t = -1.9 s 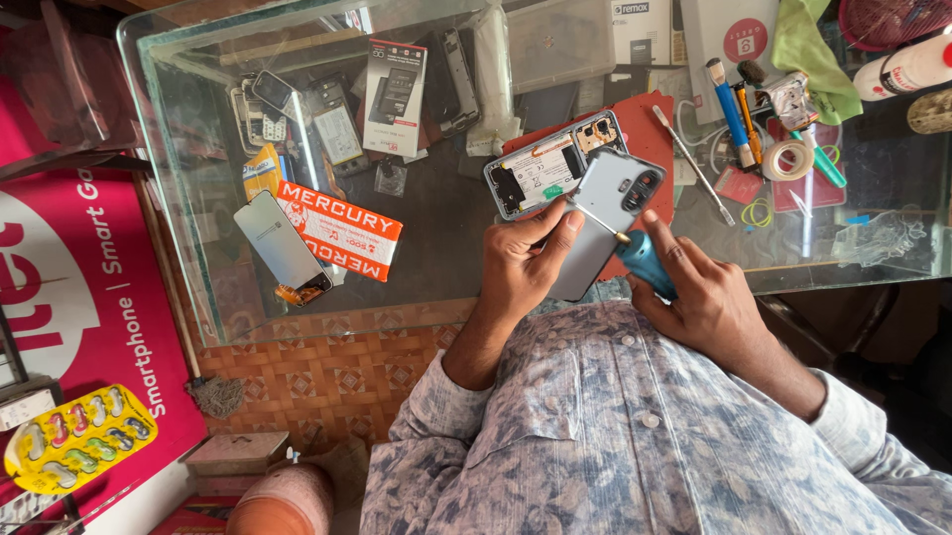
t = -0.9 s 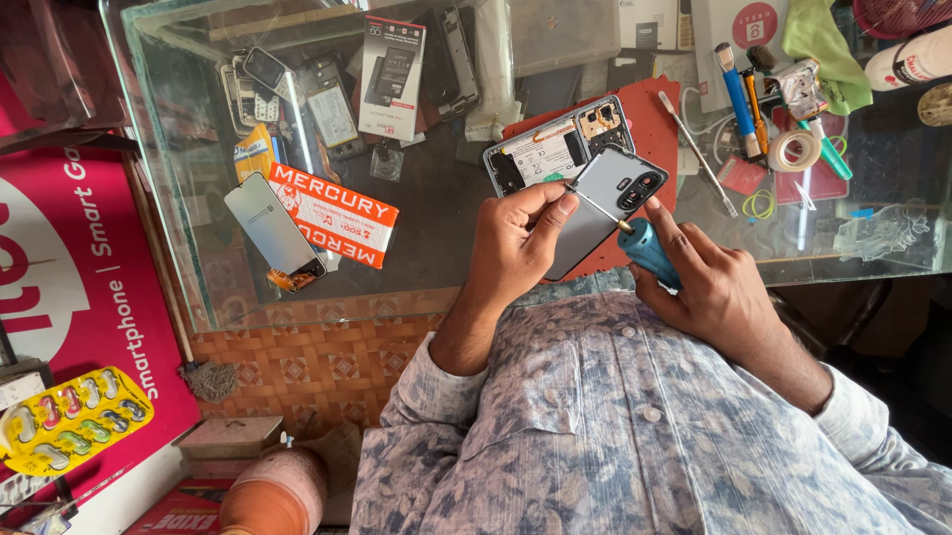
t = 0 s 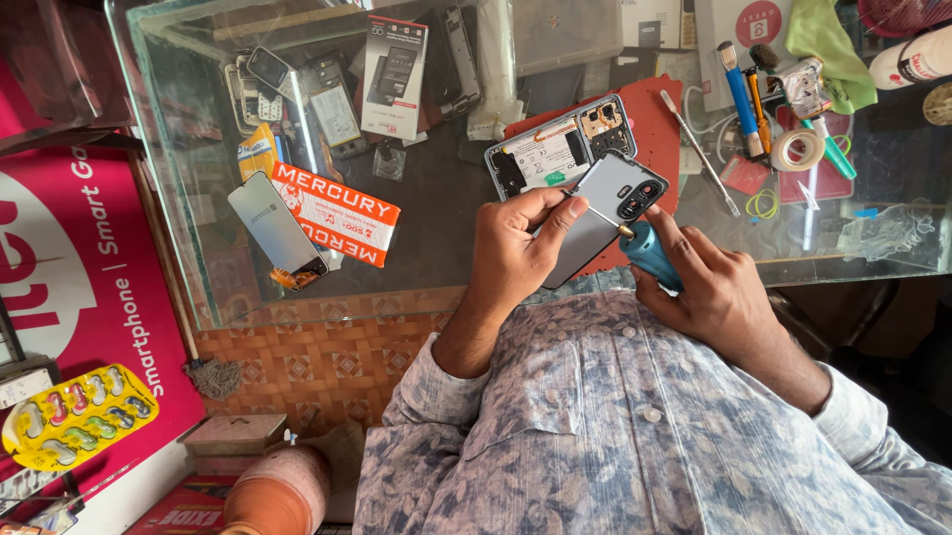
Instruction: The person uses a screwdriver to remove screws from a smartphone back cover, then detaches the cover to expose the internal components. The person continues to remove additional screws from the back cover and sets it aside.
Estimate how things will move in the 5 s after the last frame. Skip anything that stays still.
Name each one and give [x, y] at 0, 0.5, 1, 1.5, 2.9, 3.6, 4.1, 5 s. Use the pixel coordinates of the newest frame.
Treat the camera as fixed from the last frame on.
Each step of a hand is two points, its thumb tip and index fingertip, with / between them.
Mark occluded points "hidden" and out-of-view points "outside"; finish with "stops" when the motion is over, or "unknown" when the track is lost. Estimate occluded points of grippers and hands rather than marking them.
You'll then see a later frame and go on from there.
grey smartphone back cover: [599, 215] [603, 217] [602, 219] [602, 219] [607, 215] [608, 215] [619, 200] [630, 166]
blue electric screwdriver: [646, 253] [647, 253] [648, 253] [648, 253] [646, 254] [651, 252] [654, 246] [652, 230]
left hand: [582, 199]/[575, 209] [584, 201]/[578, 211] [583, 202]/[575, 210] [584, 203]/[580, 208] [586, 202]/[588, 198] [587, 200]/[588, 205] [589, 193]/[594, 196] [597, 165]/[606, 174]
right hand: [642, 275]/[655, 206] [641, 276]/[656, 207] [643, 278]/[657, 207] [644, 279]/[658, 210] [639, 281]/[654, 213] [642, 279]/[660, 208] [645, 267]/[670, 201] [634, 252]/[672, 188]

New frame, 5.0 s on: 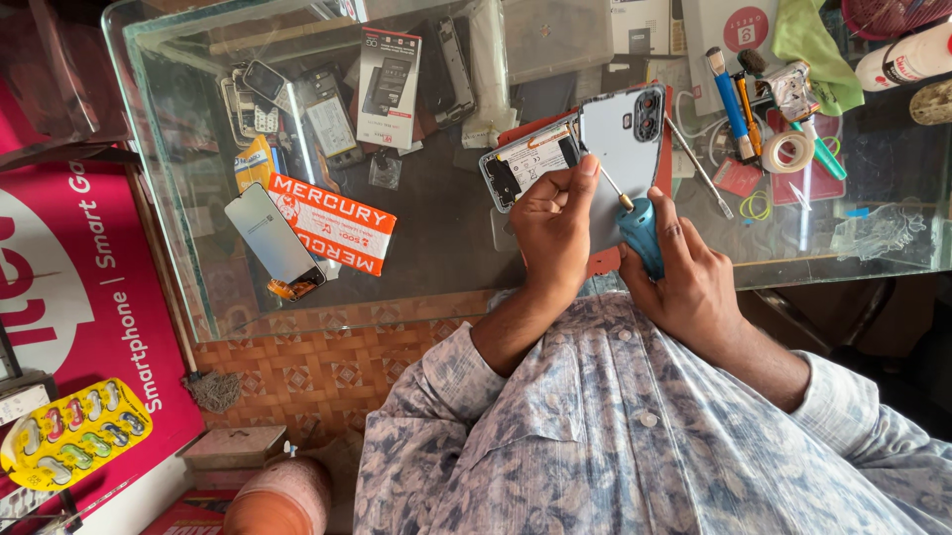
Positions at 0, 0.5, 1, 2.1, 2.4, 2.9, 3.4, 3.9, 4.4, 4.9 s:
grey smartphone back cover: [619, 166] [643, 126] [639, 116] [590, 207] [610, 219] [583, 224] [585, 233] [623, 255] [632, 249] [631, 277]
blue electric screwdriver: [641, 230] [641, 211] [639, 205] [645, 254] [657, 255] [693, 223] [690, 185] [710, 176] stops
thin metal spudger: [693, 159] [693, 159] [693, 159] [693, 159] [693, 159] [693, 159] [680, 138] [697, 138] stops
left hand: [586, 167]/[596, 176] [607, 138]/[619, 147] [607, 132]/[619, 142] [577, 190]/[576, 182] [595, 196]/[581, 207] [560, 202]/[556, 183] [563, 210]/[561, 196] [615, 238]/[615, 214] [626, 244]/[628, 231] [633, 257]/[641, 245]
right hand: [626, 253]/[660, 188] [623, 228]/[664, 163] [626, 225]/[664, 158] [637, 280]/[656, 203] [646, 278]/[679, 208] [675, 243]/[708, 183] [679, 213]/[712, 145] [639, 243]/[656, 224] [629, 236]/[652, 225] [631, 245]/[669, 232]

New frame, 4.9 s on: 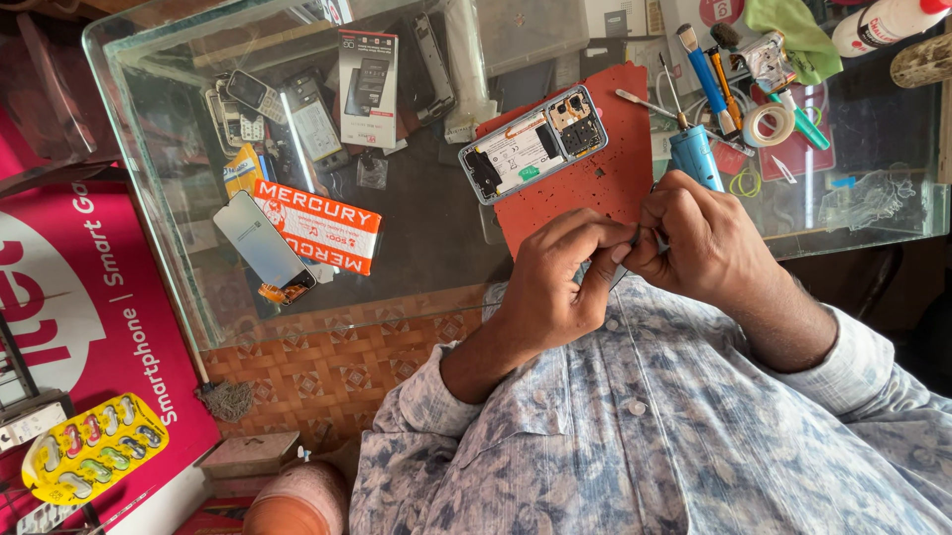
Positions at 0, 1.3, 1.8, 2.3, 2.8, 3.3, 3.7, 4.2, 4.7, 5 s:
grey smartphone back cover: [622, 265] [632, 250] [625, 242] [637, 252] [638, 250] [632, 245] [642, 235] [639, 249] [636, 241] [630, 243]
left hand: [621, 245]/[629, 232] [627, 240]/[636, 221] [614, 228]/[622, 209] [637, 243]/[642, 223] [632, 240]/[641, 219] [622, 231]/[628, 210] [629, 239]/[637, 214] [630, 234]/[643, 214] [626, 232]/[639, 207] [615, 229]/[626, 207]
right hand: [621, 233]/[658, 217] [644, 221]/[663, 217] [644, 225]/[663, 206] [653, 220]/[667, 210] [653, 218]/[677, 211] [660, 215]/[674, 194] [652, 219]/[667, 207] [650, 211]/[671, 200] [654, 208]/[670, 194] [665, 206]/[669, 191]

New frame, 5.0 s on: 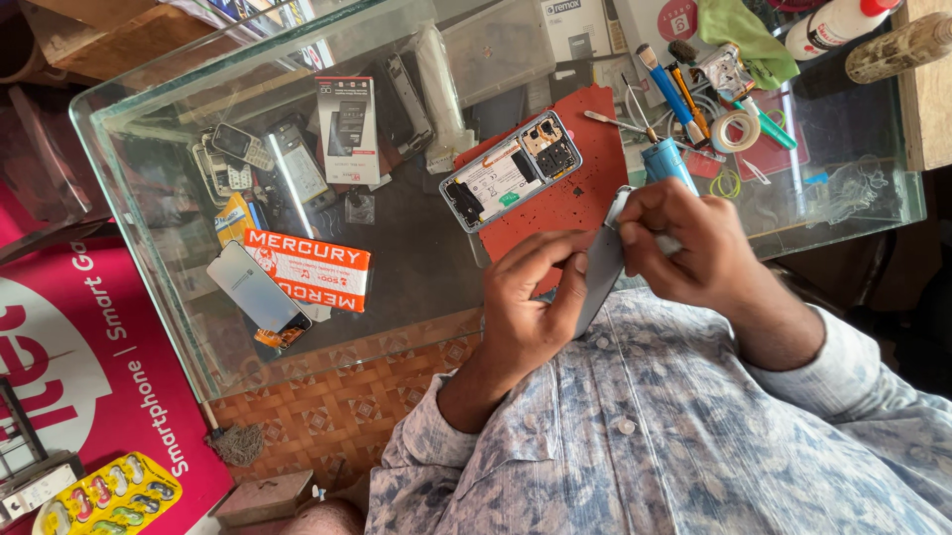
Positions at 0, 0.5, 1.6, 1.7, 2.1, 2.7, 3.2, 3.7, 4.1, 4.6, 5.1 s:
grey smartphone back cover: [601, 267] [607, 275] [609, 289] [609, 289] [602, 278] [530, 235] [508, 209] [504, 213] [488, 202] [567, 190] [473, 165]
blue electric screwdriver: [668, 166] [668, 166] [668, 166] [668, 166] [668, 166] [668, 166] [668, 166] [668, 166] [668, 166] [668, 166] [657, 183]
left hand: [584, 257]/[591, 235] [590, 260]/[596, 238] [607, 255]/[615, 236] [606, 256]/[613, 237] [581, 254]/[594, 242] [479, 208]/[491, 196] [450, 194]/[458, 174] [448, 198]/[457, 186] [430, 198]/[441, 176] [597, 246]/[583, 215] [537, 212]/[532, 178]
right hand: [633, 227]/[633, 212] [619, 241]/[628, 227] [640, 229]/[650, 215] [639, 228]/[648, 217] [715, 184]/[709, 188] [736, 168]/[722, 162] [700, 186]/[689, 194] [712, 177]/[715, 177] [689, 198]/[709, 140] [604, 260]/[601, 239] [647, 203]/[683, 157]

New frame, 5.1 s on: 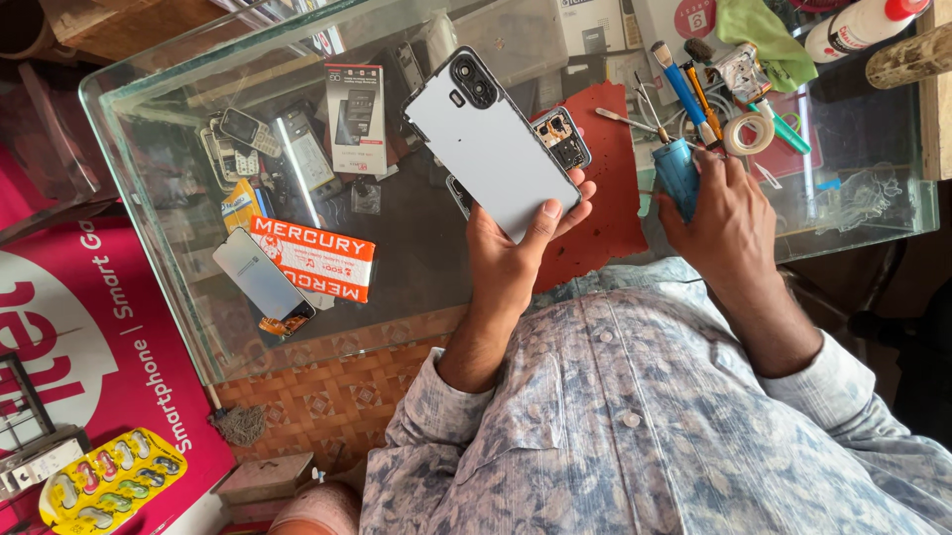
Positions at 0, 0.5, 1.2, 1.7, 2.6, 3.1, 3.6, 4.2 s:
grey smartphone back cover: [491, 149] [467, 150] [459, 157] [460, 156] [450, 229] [465, 223] stops
blue electric screwdriver: [677, 175] [653, 269] [635, 275] [636, 276] [681, 227] [663, 295] [646, 371] [599, 360]
left hand: [553, 200]/[550, 165] [546, 205]/[535, 163] [551, 211]/[554, 172] [554, 212]/[547, 167] [452, 262]/[454, 271] [561, 276]/[526, 228] [571, 335]/[550, 332] [549, 334]/[525, 337]
right hand: [662, 197]/[702, 152] [652, 292]/[655, 234] [632, 299]/[645, 243] [635, 301]/[642, 241] [669, 241]/[687, 198] [659, 288]/[642, 227] [625, 345]/[611, 315] [603, 352]/[602, 336]

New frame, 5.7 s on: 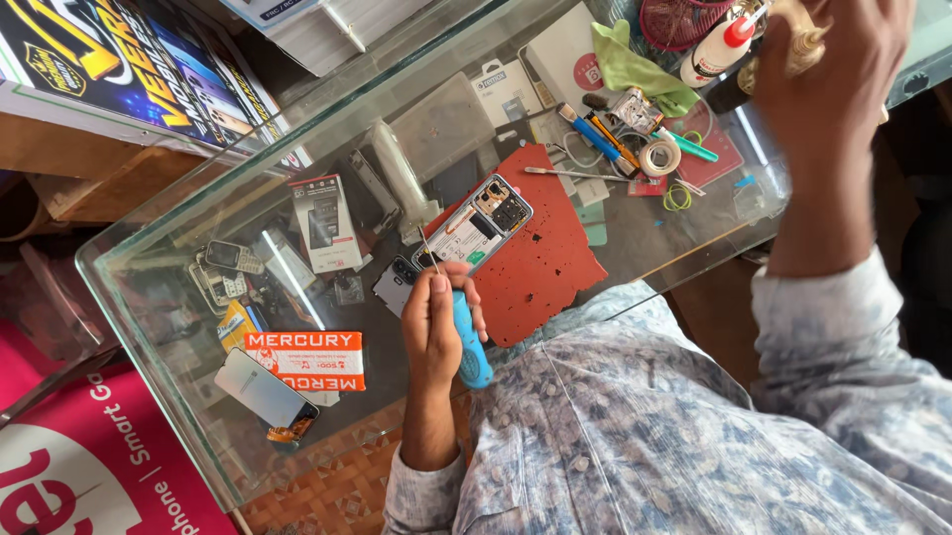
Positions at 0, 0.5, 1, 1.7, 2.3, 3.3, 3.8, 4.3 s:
blue electric screwdriver: [466, 333] [472, 350] [472, 354] [474, 331] [497, 349] hidden hidden [503, 326]
small metal blade: hidden hidden hidden [507, 300] [524, 323] [564, 352] [611, 256] [672, 133]
left hand: [442, 280]/[467, 275] [454, 296]/[479, 302] [464, 300]/[486, 302] [492, 316]/[492, 299] [499, 356]/[494, 361] [528, 396]/[523, 394] [505, 389]/[507, 391] [497, 342]/[503, 360]

